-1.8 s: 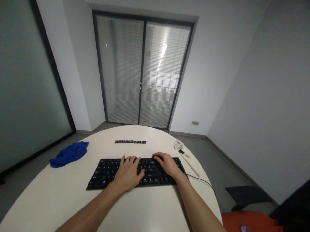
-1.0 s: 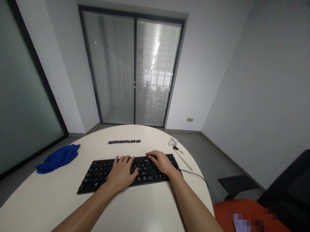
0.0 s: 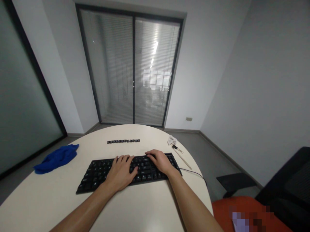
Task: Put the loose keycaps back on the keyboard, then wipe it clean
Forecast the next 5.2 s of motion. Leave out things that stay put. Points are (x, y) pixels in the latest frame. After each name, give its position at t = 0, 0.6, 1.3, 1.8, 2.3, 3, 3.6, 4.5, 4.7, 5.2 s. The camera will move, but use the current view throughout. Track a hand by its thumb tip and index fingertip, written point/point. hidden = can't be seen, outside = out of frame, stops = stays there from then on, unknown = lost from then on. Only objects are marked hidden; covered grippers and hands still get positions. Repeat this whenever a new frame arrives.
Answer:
black keycap: (138, 140) (138, 140) (138, 140) (138, 140) (138, 140) (138, 140) (138, 140) (145, 151) (144, 152) (143, 156)
right hand: (148, 155)/(145, 154) (148, 154)/(145, 154) (147, 155)/(145, 154) (147, 156)/(145, 155) (147, 156)/(146, 155) (147, 153)/(147, 155) (144, 146)/(143, 139) (145, 150)/(144, 151) (146, 151)/(144, 150) (144, 157)/(143, 156)

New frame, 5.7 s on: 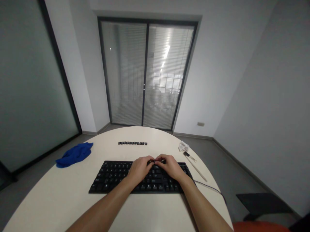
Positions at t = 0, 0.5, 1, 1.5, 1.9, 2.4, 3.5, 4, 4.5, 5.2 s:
black keycap: (146, 144) (146, 144) (146, 144) (146, 144) (146, 144) (146, 144) (146, 144) (147, 144) (148, 154) (150, 161)
left hand: (153, 163)/(155, 161) (153, 162)/(155, 161) (152, 163)/(155, 162) (152, 162)/(154, 161) (152, 163)/(154, 163) (153, 168)/(155, 169) (145, 146)/(147, 144) (146, 145)/(148, 147) (147, 154)/(149, 155) (149, 162)/(151, 160)
right hand: (155, 161)/(154, 161) (156, 161)/(154, 161) (157, 163)/(154, 162) (156, 163)/(154, 163) (157, 164)/(154, 163) (157, 168)/(155, 170) (159, 163)/(156, 163) stops

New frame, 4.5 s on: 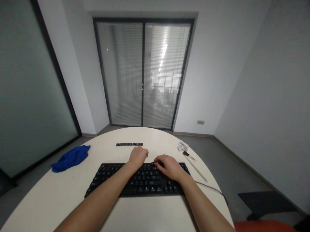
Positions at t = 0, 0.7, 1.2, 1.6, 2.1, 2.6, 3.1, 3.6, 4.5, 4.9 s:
black keycap: (147, 155) (148, 162) (150, 162) (151, 163) (149, 164) (149, 164) hidden hidden hidden hidden
black keyboard: (140, 179) (140, 179) (140, 179) (140, 179) (140, 179) (140, 179) (143, 179) (148, 180) (150, 179) (150, 179)
left hand: (146, 155)/(147, 155) (147, 163)/(150, 161) (148, 164)/(151, 162) (148, 164)/(152, 163) (148, 164)/(151, 164) (147, 171)/(152, 164) (146, 173)/(150, 163) (153, 174)/(156, 164) (140, 145)/(142, 142) (143, 147)/(145, 147)
right hand: (156, 164)/(154, 164) (156, 164)/(154, 164) (155, 165)/(153, 163) (155, 165)/(152, 163) (155, 167)/(148, 164) (153, 169)/(148, 166) (152, 169)/(149, 167) (157, 164)/(156, 164) stops

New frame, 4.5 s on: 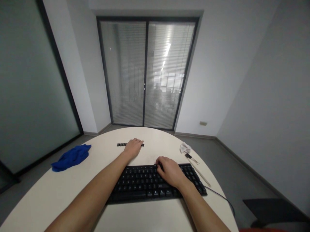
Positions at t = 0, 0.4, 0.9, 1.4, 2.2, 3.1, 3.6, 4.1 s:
black keycap: hidden hidden hidden (134, 151) (141, 162) (146, 163) (147, 162) (147, 165)
left hand: (141, 146)/(144, 143) (144, 147)/(146, 148) (146, 151)/(148, 150) (135, 154)/(137, 152) (143, 163)/(145, 160) (147, 166)/(147, 160) (146, 165)/(148, 161) (146, 168)/(148, 165)
right hand: (160, 166)/(157, 166) (160, 166)/(157, 166) (160, 166)/(157, 166) (160, 166)/(157, 166) (153, 165)/(152, 162) (150, 166)/(147, 162) (150, 164)/(149, 159) (157, 164)/(154, 164)

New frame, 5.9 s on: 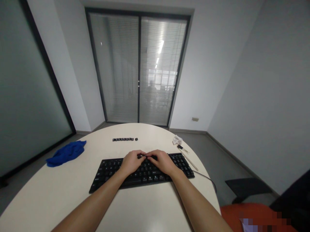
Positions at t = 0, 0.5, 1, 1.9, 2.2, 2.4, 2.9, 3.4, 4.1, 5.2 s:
left hand: (145, 157)/(146, 155) (144, 155)/(146, 155) (144, 155)/(147, 154) (145, 158)/(147, 157) (142, 161)/(149, 158) (142, 162)/(150, 158) (141, 163)/(148, 161) (142, 163)/(146, 156) (138, 147)/(139, 142) (137, 145)/(139, 147)

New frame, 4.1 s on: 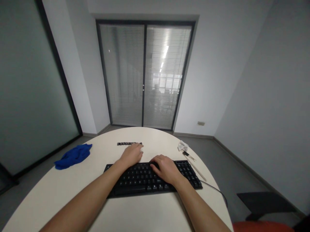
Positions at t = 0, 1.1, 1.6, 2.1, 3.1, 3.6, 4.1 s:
black keycap: (141, 144) (143, 148) (143, 159) (146, 160) (146, 161) stops
left hand: (142, 152)/(143, 147) (141, 150)/(143, 153) (143, 160)/(145, 158) (145, 161)/(147, 159) (145, 161)/(147, 161) (145, 163)/(147, 163) (145, 164)/(147, 163)

